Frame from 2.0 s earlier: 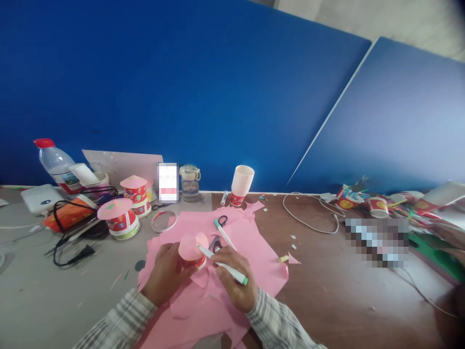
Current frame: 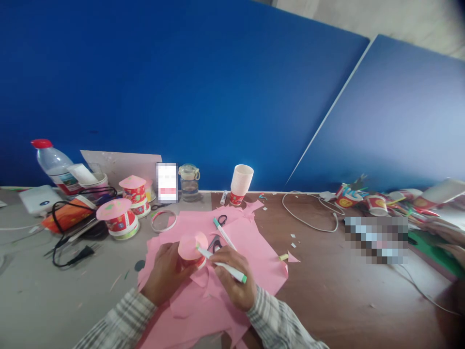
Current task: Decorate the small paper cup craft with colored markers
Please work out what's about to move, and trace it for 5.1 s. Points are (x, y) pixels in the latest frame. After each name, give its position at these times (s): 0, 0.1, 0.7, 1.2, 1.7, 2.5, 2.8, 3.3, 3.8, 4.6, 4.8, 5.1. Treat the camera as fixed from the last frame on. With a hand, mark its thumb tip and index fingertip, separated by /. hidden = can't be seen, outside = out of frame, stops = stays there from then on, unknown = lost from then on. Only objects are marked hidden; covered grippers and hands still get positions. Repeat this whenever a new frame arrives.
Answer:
white marker with green end: (222, 264) (224, 263) (229, 263) (225, 268) (226, 267) (227, 266) (227, 265) (232, 263) (228, 264) (229, 264) (229, 264) (235, 256)
right hand: (217, 265)/(208, 261) (218, 264)/(210, 259) (224, 263)/(215, 261) (219, 268)/(210, 266) (220, 266)/(211, 266) (221, 264)/(213, 265) (221, 264)/(214, 265) (226, 260)/(218, 262) (223, 262)/(216, 262) (224, 261)/(216, 262) (223, 260)/(216, 262) (231, 253)/(224, 253)

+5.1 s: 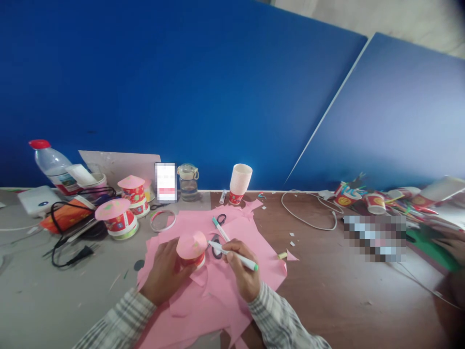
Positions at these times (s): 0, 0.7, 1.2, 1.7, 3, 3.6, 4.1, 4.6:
white marker with green end: (233, 255) (231, 258) stops
right hand: (229, 252)/(222, 252) (226, 255)/(219, 254) (226, 255)/(219, 254) (221, 260)/(213, 260) (222, 259)/(214, 258) (223, 257)/(217, 257) stops

